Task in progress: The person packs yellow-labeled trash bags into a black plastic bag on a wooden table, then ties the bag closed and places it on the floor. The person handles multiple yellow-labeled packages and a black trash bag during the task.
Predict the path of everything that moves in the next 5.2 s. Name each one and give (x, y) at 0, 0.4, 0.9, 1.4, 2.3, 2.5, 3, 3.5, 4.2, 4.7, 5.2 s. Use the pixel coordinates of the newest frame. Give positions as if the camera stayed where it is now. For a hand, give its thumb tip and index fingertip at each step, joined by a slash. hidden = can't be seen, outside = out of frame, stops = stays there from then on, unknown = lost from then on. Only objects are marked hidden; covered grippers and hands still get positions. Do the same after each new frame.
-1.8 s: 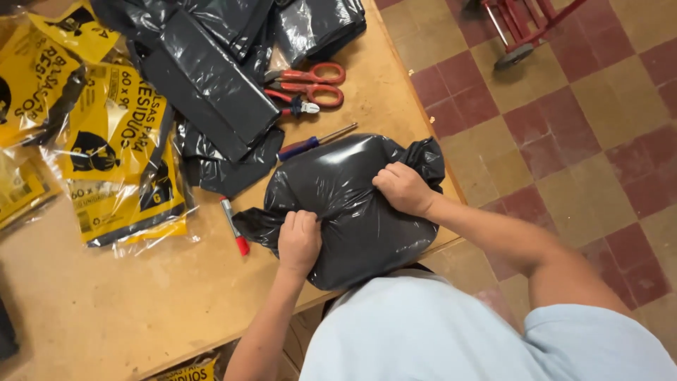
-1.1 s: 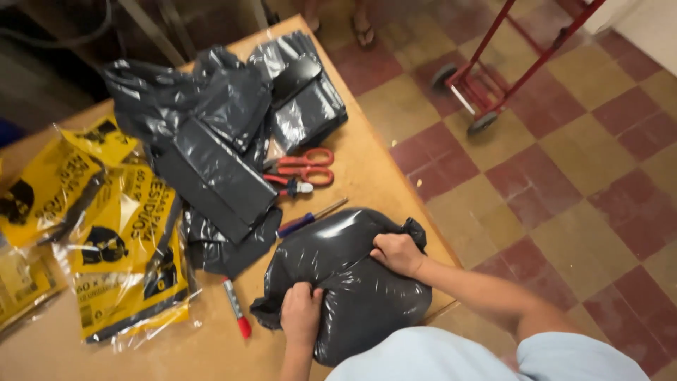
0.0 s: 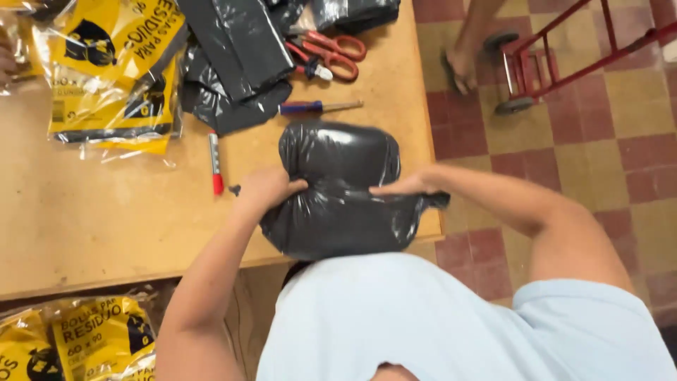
filled black plastic bag: (338, 190) (340, 191) (323, 192) (325, 192) (321, 192) stops
left hand: (311, 183)/(282, 188) (309, 195)/(285, 200) (312, 233)/(301, 239) (375, 213)/(368, 220) (325, 231)/(323, 229) (322, 222)/(323, 225) (302, 190)/(294, 194) (313, 188)/(328, 180) (311, 189)/(323, 193) (319, 221)/(320, 196) (325, 209)/(297, 189)
right hand: (361, 194)/(382, 192) (386, 200)/(389, 238) (355, 143)/(367, 161) (278, 212)/(295, 205) (278, 186)/(283, 195) (283, 182)/(286, 196) (317, 197)/(328, 200) (323, 191)/(334, 200) (322, 197)/(333, 198) (319, 198)/(330, 203) (318, 192)/(332, 199)

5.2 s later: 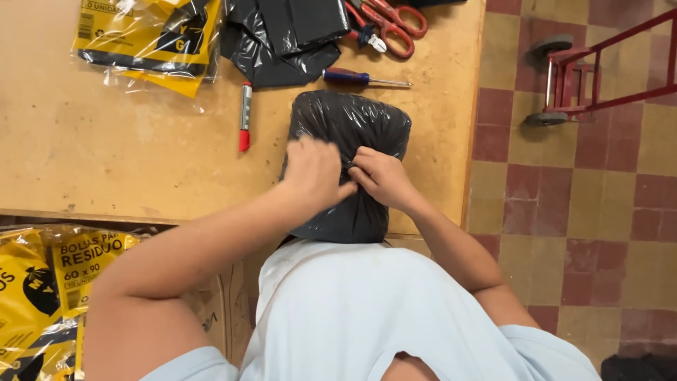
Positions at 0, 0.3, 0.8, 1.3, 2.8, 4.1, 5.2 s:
filled black plastic bag: (346, 166) (347, 167) (342, 156) (345, 152) (339, 165) (338, 166) (344, 148)
left hand: (349, 186)/(326, 160) (336, 186)/(328, 182) (355, 189)/(333, 197) (332, 191)/(307, 202) (348, 170)/(346, 173) (317, 149)/(313, 156) (244, 135)/(243, 130)
right hand: (350, 168)/(362, 178) (353, 169)/(361, 177) (350, 172)/(376, 164) (371, 155)/(391, 152) (347, 186)/(351, 187) (356, 190)/(370, 203) (362, 181)/(376, 159)

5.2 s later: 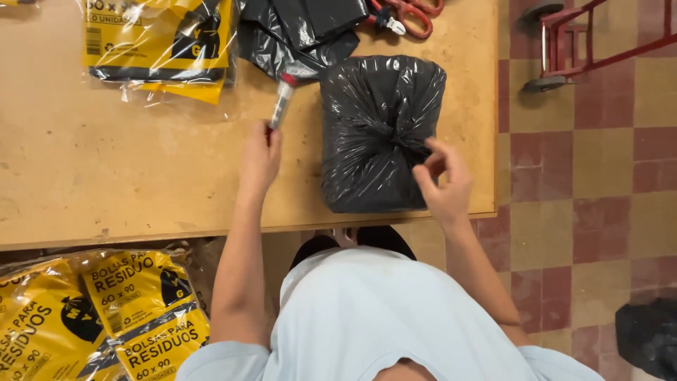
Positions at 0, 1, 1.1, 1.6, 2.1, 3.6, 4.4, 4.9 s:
filled black plastic bag: (381, 133) (381, 133) (384, 136) (379, 140) (383, 144) (382, 141) (404, 135) (394, 134)
gray marker with red cap: (279, 108) (453, 244) (410, 259) (392, 242) (426, 246) (277, 127) (255, 101) (255, 101)
left hand: (277, 132)/(273, 127) (415, 207)/(402, 211) (419, 194)/(416, 178) (419, 179)/(416, 171) (418, 181)/(417, 170) (273, 155)/(263, 155) (381, 145)/(394, 130) (368, 129)/(373, 111)
right hand: (411, 165)/(425, 141) (437, 247)/(451, 225) (401, 262)/(399, 246) (389, 225)/(385, 223) (414, 241)/(413, 232) (375, 155)/(380, 136) (465, 221)/(466, 216) (504, 269)/(503, 265)

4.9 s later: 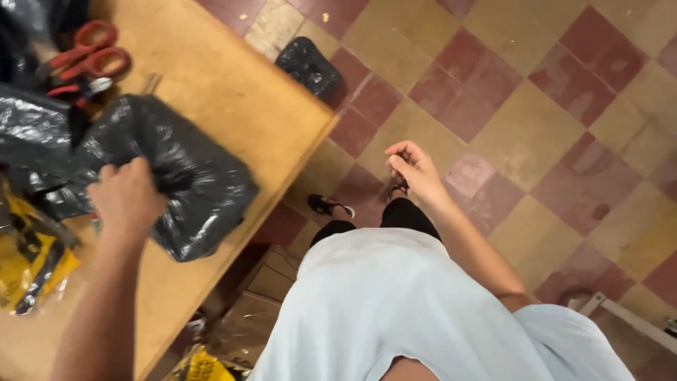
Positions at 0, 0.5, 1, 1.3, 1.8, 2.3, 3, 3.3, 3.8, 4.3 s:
filled black plastic bag: (169, 177) (300, 130) (488, 68) (384, 81) (298, 73) (292, 81) (292, 81) hidden hidden hidden
left hand: (151, 195)/(141, 178) (279, 145)/(273, 126) (464, 82)/(464, 68) (375, 89)/(373, 85) (286, 79)/(286, 76) (321, 92)/(315, 88) (400, 120)/(403, 120) (307, 168)/(309, 162) (184, 232)/(189, 226) (126, 248)/(132, 243)
right hand: (394, 158)/(389, 156) (514, 142)/(511, 143) (475, 205)/(479, 202) (428, 221)/(448, 208) (427, 187)/(447, 171) (432, 194)/(450, 176) (484, 55)/(469, 59) (238, 239)/(223, 252) outside outside

